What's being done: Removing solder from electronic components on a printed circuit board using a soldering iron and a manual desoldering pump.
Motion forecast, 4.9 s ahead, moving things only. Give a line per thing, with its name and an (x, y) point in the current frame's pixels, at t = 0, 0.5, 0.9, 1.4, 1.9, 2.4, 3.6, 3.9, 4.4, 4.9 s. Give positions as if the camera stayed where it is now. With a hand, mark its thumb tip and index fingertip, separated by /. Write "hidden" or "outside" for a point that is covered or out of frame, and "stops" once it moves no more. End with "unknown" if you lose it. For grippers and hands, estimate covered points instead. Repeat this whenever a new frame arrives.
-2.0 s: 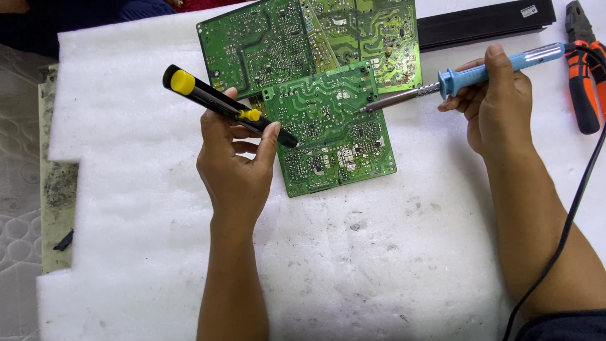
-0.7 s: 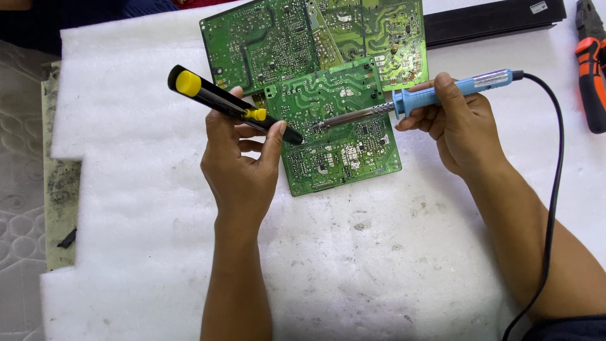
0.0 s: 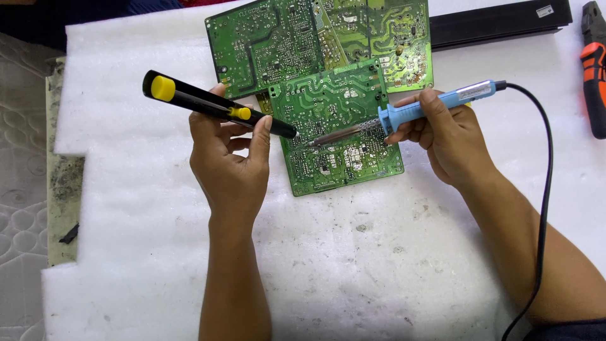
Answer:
blue-handled soldering iron: (408, 113) (410, 120) (412, 118) (426, 113) (416, 118) (425, 117) (438, 104) (427, 108) (424, 109) (414, 113)
left hand: (267, 119)/(224, 90) (265, 118)/(225, 88) (271, 123)/(225, 87) (274, 124)/(229, 89) (274, 124)/(232, 88) (275, 124)/(234, 90) (276, 123)/(241, 94) stops
right hand: (425, 92)/(396, 106) (424, 97)/(400, 113) (427, 93)/(402, 113) (441, 84)/(416, 108) (430, 90)/(406, 112) (437, 88)/(415, 112) (458, 73)/(424, 96) (447, 77)/(413, 100) (444, 81)/(411, 101) (434, 88)/(405, 107)

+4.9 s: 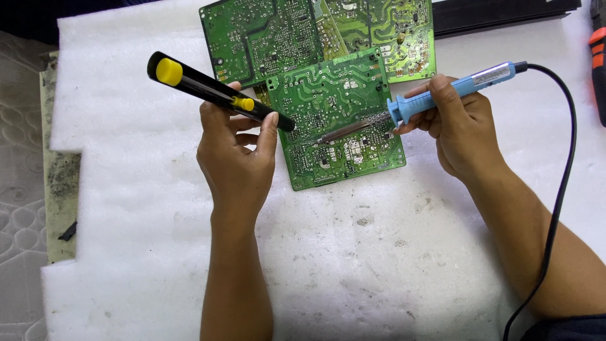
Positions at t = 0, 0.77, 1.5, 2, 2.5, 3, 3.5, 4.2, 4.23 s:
blue-handled soldering iron: (417, 104) (389, 119) (386, 135) (415, 114) (417, 109) (470, 83) (491, 68) (479, 72) (479, 73)
right hand: (437, 77)/(407, 97) (404, 102)/(382, 111) (396, 118)/(377, 129) (427, 91)/(406, 105) (434, 85)/(411, 101) (492, 47)/(464, 75) (521, 33)/(485, 62) (507, 40)/(471, 67) (508, 39)/(473, 66)

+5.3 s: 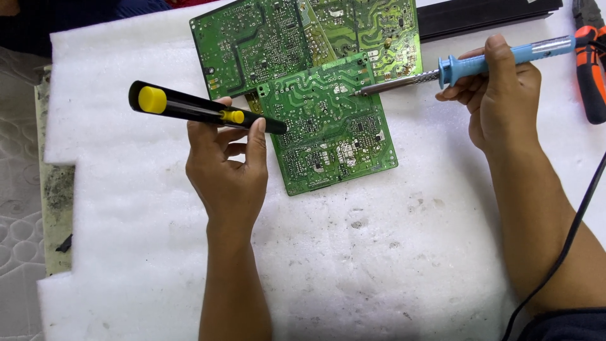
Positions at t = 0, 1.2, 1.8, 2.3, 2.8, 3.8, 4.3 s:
black and yellow desoldering pump: (206, 111) (228, 115) (228, 116) (228, 116) (228, 116) (216, 115) (216, 117)
blue-handled soldering iron: (469, 67) (457, 71) (432, 76) (427, 87) (450, 78) (406, 87) (423, 80)
left hand: (260, 123)/(227, 101) (272, 123)/(247, 105) (272, 122)/(247, 104) (273, 124)/(248, 106) (271, 123)/(247, 106) (265, 120)/(235, 104) (266, 121)/(235, 104)
right hand: (494, 37)/(459, 61) (482, 40)/(447, 65) (453, 52)/(427, 69) (443, 62)/(420, 77) (470, 48)/(443, 70) (420, 70)/(401, 77) (442, 59)/(420, 70)

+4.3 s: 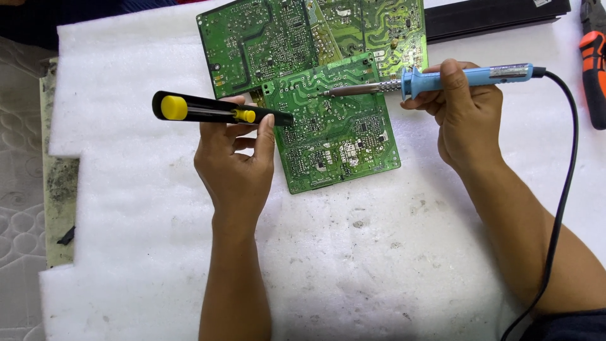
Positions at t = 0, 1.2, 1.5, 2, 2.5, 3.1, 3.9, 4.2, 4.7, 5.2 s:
black and yellow desoldering pump: (222, 113) (191, 110) (192, 110) (182, 118) (208, 118) (214, 118) (231, 120) (238, 121) stops
blue-handled soldering iron: (429, 81) (370, 108) (375, 100) (369, 100) (369, 99) (413, 93) (484, 73) (480, 77) (481, 81) (471, 85)
left hand: (271, 119)/(241, 101) (231, 111)/(209, 100) (232, 111)/(209, 100) (225, 111)/(203, 101) (248, 112)/(223, 100) (253, 113)/(228, 101) (260, 117)/(241, 101) (267, 118)/(252, 106) (269, 120)/(257, 109) (271, 120)/(261, 112)
right hand: (449, 61)/(427, 72) (375, 107)/(368, 98) (381, 102)/(378, 91) (373, 107)/(370, 90) (371, 108)/(373, 89) (418, 95)/(417, 81) (502, 46)/(483, 63) (497, 48)/(477, 67) (497, 51)/(479, 73) (487, 53)/(467, 74)

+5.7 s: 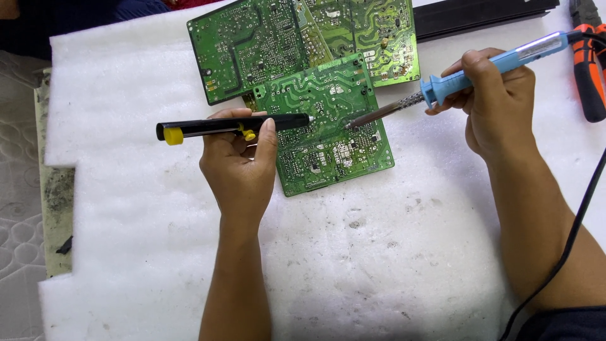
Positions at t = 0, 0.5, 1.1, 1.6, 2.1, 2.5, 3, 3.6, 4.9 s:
black and yellow desoldering pump: (234, 125) (229, 125) (220, 123) stops
blue-handled soldering iron: (453, 84) (427, 93) (418, 99) (435, 89) (426, 95) (422, 103) (436, 99) (437, 104) (414, 99)
left hand: (268, 123)/(252, 116) (264, 124)/(246, 116) (255, 121)/(220, 104) (240, 120)/(203, 98) (234, 119)/(205, 98) (237, 118)/(207, 98) stops
right hand: (469, 55)/(449, 75) (438, 64)/(420, 86) (428, 70)/(411, 90) (448, 58)/(428, 81) (437, 65)/(417, 88) (431, 72)/(415, 95) (445, 67)/(430, 90) (450, 73)/(432, 94) (425, 71)/(406, 90)

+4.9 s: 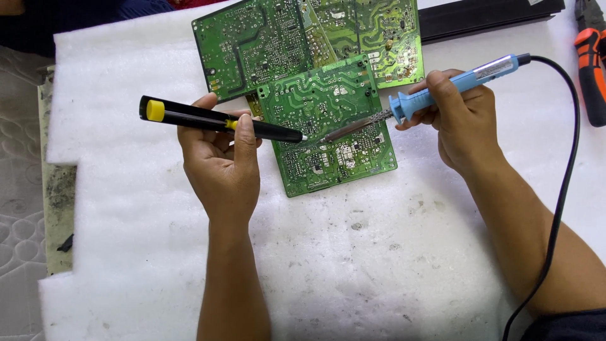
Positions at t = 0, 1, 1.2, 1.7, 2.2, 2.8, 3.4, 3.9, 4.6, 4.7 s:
black and yellow desoldering pump: (222, 122) (225, 123) (223, 122) (213, 121) (209, 121) (203, 121) (203, 120) (205, 121) (218, 123) (230, 122)
blue-handled soldering iron: (419, 100) (466, 70) (457, 72) (441, 74) (420, 79) (409, 81) (441, 69) (453, 67) (469, 73) (465, 76)
left hand: (244, 120)/(213, 98) (249, 122)/(216, 100) (247, 119)/(214, 100) (240, 117)/(206, 100) (236, 118)/(200, 100) (230, 117)/(194, 100) (232, 116)/(195, 100) (233, 117)/(196, 100) (243, 120)/(211, 102) (255, 122)/(224, 100)
right hand: (430, 73)/(411, 91) (487, 41)/(460, 63) (479, 43)/(452, 63) (460, 49)/(434, 67) (439, 57)/(415, 73) (423, 69)/(408, 70) (461, 52)/(439, 60) (477, 45)/(451, 57) (492, 40)/(464, 67) (487, 42)/(462, 67)

